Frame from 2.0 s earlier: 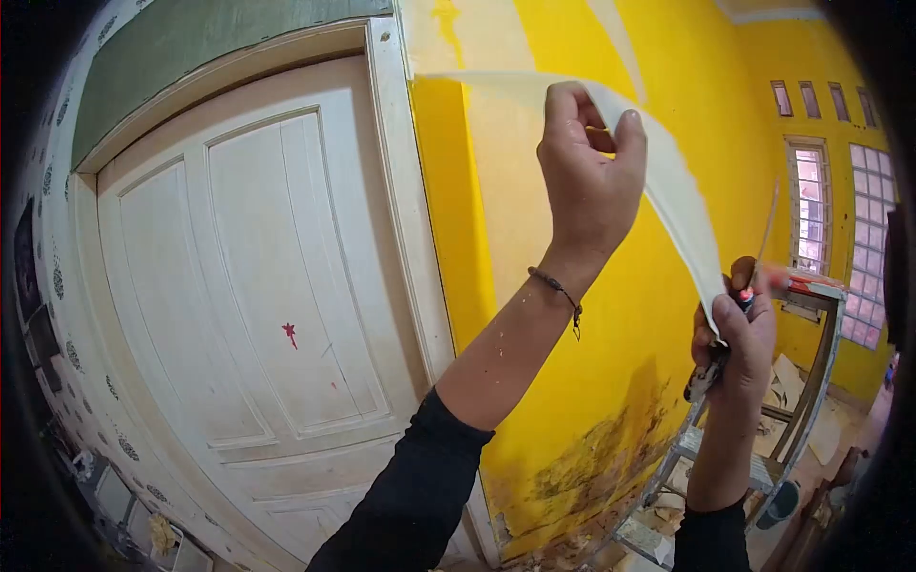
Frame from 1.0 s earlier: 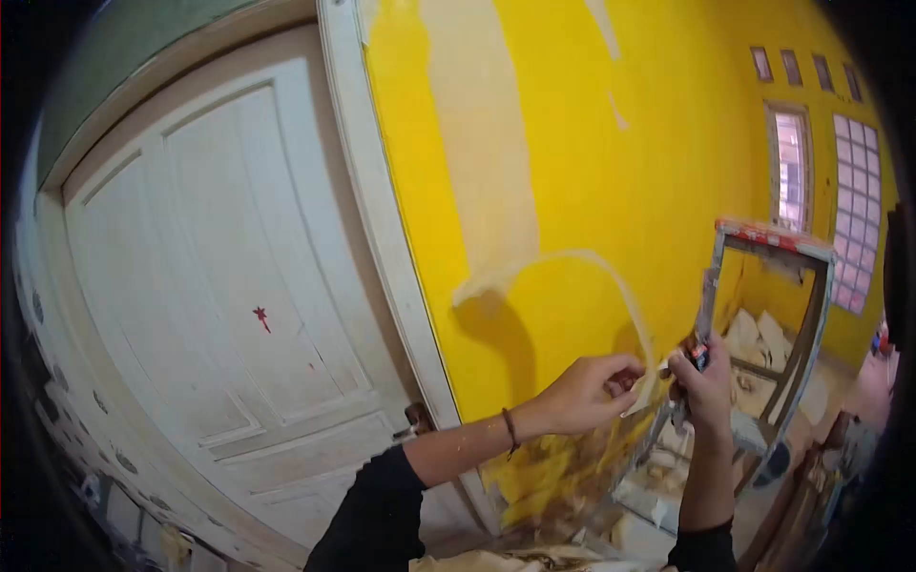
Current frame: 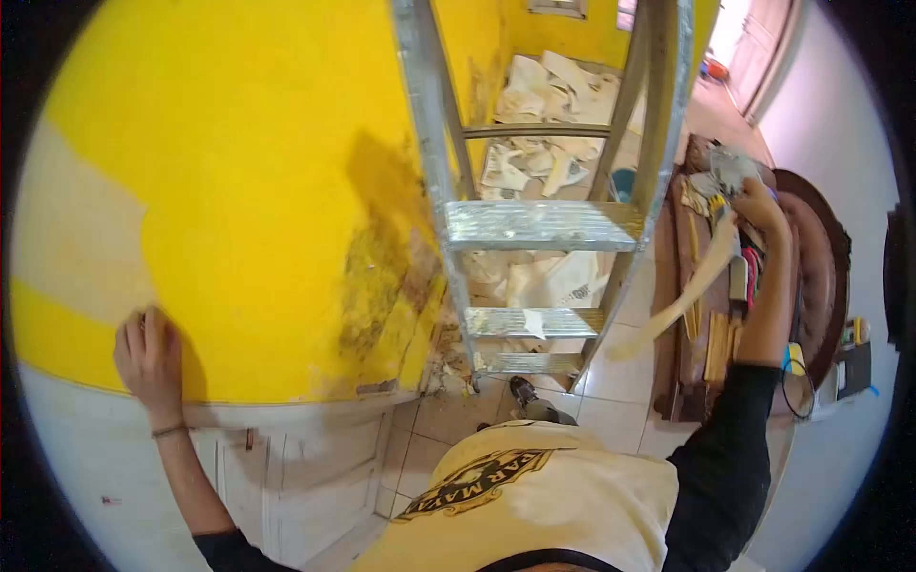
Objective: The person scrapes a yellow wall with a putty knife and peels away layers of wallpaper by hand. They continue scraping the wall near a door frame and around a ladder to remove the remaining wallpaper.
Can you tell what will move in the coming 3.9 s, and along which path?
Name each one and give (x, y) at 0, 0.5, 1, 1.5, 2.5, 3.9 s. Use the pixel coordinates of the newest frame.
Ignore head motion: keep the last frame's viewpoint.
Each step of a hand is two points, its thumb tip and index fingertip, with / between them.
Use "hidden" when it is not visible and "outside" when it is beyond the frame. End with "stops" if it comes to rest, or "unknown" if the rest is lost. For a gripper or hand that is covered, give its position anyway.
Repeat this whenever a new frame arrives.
putty knife with black and red handle: (740, 183) (690, 218) (597, 275) (452, 349) (304, 355) (178, 331)
wide beige wallpaper strip: (79, 243) (79, 243) (79, 243) (87, 249) (91, 227) (93, 242)
left hand: (159, 327)/(148, 308) (161, 326)/(155, 314) (163, 331)/(157, 316) (155, 333)/(142, 324) (55, 266)/(50, 276) (124, 344)/(106, 316)
right hand: (734, 202)/(734, 190) outside (745, 145)/(743, 125) (456, 381)/(447, 358) (296, 364)/(301, 361) (164, 347)/(184, 334)

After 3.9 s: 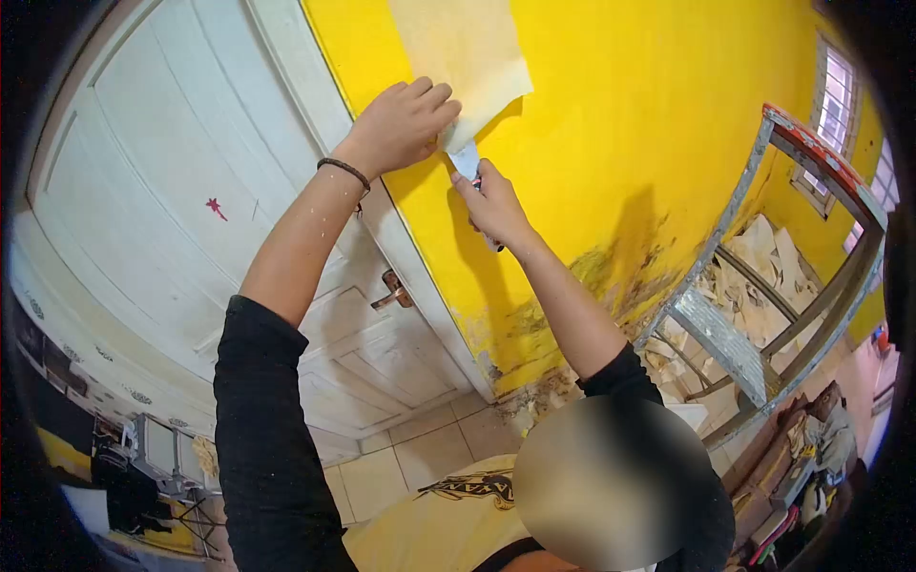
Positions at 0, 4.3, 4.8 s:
putty knife with black and red handle: (474, 180) hidden (587, 280)

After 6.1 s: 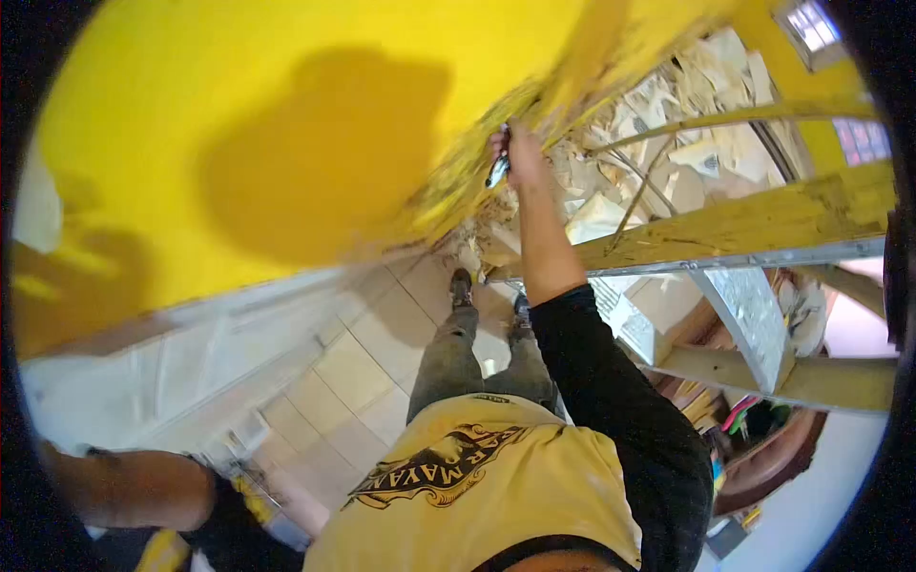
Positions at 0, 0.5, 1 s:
putty knife with black and red handle: (502, 153) (505, 158) (521, 128)

